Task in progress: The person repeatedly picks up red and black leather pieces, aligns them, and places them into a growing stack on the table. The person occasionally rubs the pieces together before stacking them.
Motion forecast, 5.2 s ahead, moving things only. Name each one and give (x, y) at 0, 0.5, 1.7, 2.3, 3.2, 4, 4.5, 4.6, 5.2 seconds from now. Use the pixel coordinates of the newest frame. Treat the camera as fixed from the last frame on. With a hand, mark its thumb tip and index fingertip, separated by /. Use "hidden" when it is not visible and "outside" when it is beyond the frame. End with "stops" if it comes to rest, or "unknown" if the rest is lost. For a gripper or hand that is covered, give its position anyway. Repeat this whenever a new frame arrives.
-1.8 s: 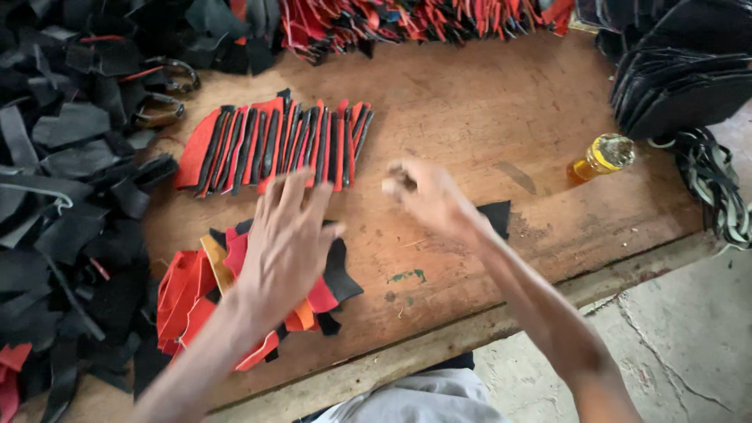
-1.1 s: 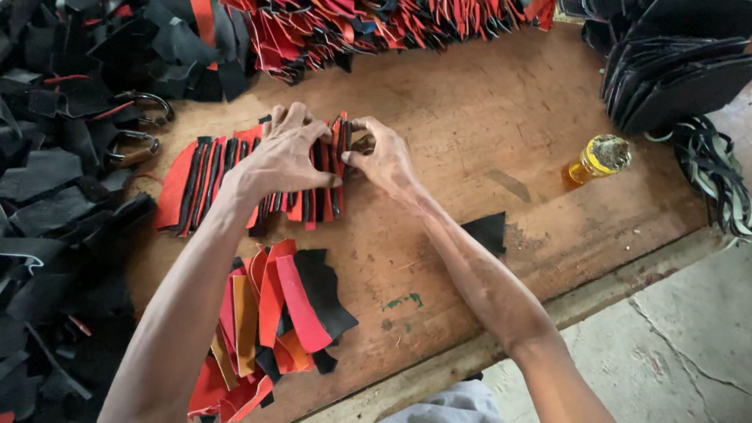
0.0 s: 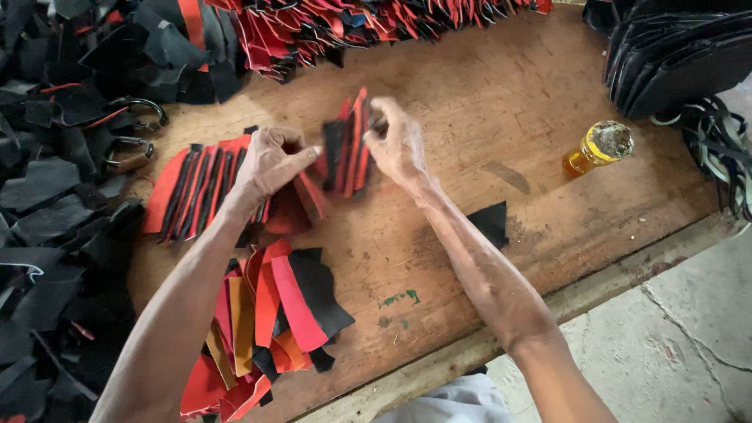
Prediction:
stack of red and black leather strips: (273, 188) (278, 189) (320, 174) (332, 178) (328, 180) (330, 173) (311, 176) (306, 173) (313, 167)
red leather strip: hidden hidden hidden hidden hidden (386, 152) (493, 215) (503, 236) (462, 240)
black leather strip: hidden hidden hidden hidden hidden (387, 164) (490, 230) (497, 254) (446, 249)
left hand: (317, 152)/(297, 159) (306, 115)/(297, 107) (389, 142)/(374, 104) (395, 160)/(382, 121) (396, 163)/(377, 122) (372, 130)/(364, 129) (362, 105)/(360, 113) (378, 113)/(368, 120) (430, 228)/(433, 223)
right hand: (369, 130)/(372, 103) (344, 154)/(343, 132) (389, 143)/(390, 126) (390, 123)/(390, 125) (390, 124)/(387, 127) (390, 128)/(381, 110) (476, 189)/(467, 195) (475, 204)/(465, 202) (457, 224)/(461, 209)

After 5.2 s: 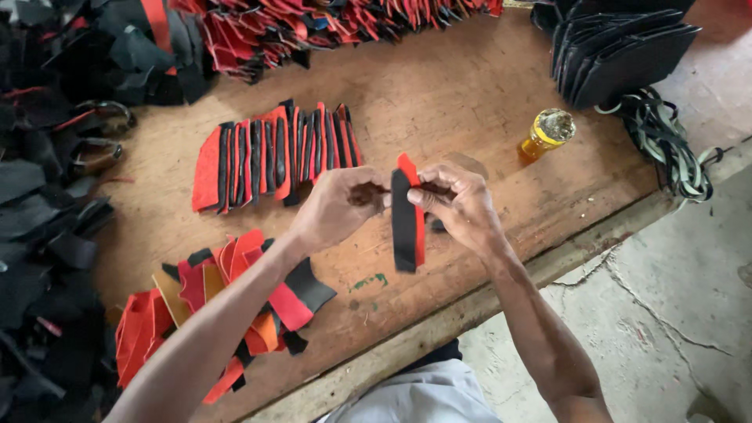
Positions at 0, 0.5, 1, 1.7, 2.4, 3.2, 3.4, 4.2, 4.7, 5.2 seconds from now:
red leather strip: (417, 211) (419, 235) (427, 241) (421, 236) (501, 161) (383, 201) (387, 196) (380, 201) (365, 201) (360, 200)
black leather strip: (403, 220) (403, 245) (412, 246) (420, 266) (361, 219) (345, 221) (344, 218) (335, 224) (338, 221) (340, 215)
left hand: (386, 200)/(389, 196) (393, 218)/(378, 216) (389, 220)/(382, 189) (377, 270)/(391, 250) (348, 251)/(349, 249) (354, 252)/(352, 232) (355, 255)/(351, 233) (359, 258)/(352, 228) (360, 263)/(349, 221) (363, 262)/(347, 212)
right hand: (412, 196)/(415, 182) (413, 189)/(418, 195) (412, 204)/(416, 206) (414, 196)/(416, 205) (518, 130)/(519, 132) (384, 254)/(382, 210) (380, 251)/(377, 204) (387, 254)/(392, 197) (374, 253)/(376, 196) (371, 251)/(370, 204)

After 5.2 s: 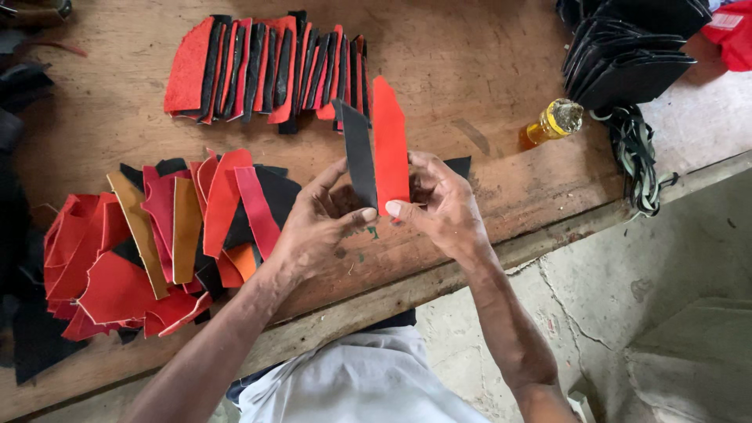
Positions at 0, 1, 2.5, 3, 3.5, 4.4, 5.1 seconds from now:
red leather strip: (390, 147) (392, 160) (401, 152) (394, 153) (389, 161) (389, 178) (389, 194)
black leather strip: (360, 159) (363, 154) (357, 155) (361, 158) (361, 170) (361, 186) (362, 203)
left hand: (375, 215)/(365, 157) (373, 202)/(373, 173) (363, 193)/(364, 180) (368, 197)/(365, 178) (366, 194)/(365, 177) (369, 194)/(369, 178) (362, 189)/(366, 175)
right hand: (390, 205)/(396, 155) (385, 205)/(386, 190) (390, 190)/(383, 183) (387, 192)/(381, 183) (385, 191)/(380, 180) (387, 196)/(386, 191) (387, 195)/(395, 200)

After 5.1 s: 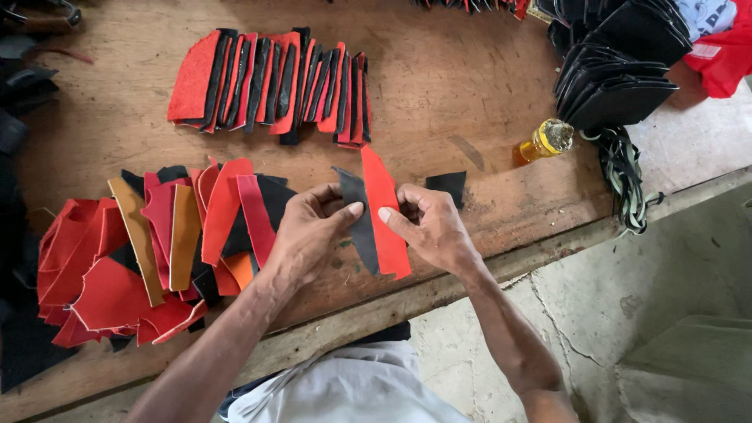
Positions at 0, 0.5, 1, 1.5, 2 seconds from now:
red leather strip: (385, 211) (387, 216) (392, 225) (393, 228) (395, 231)
black leather strip: (360, 220) (361, 223) (368, 234) stops

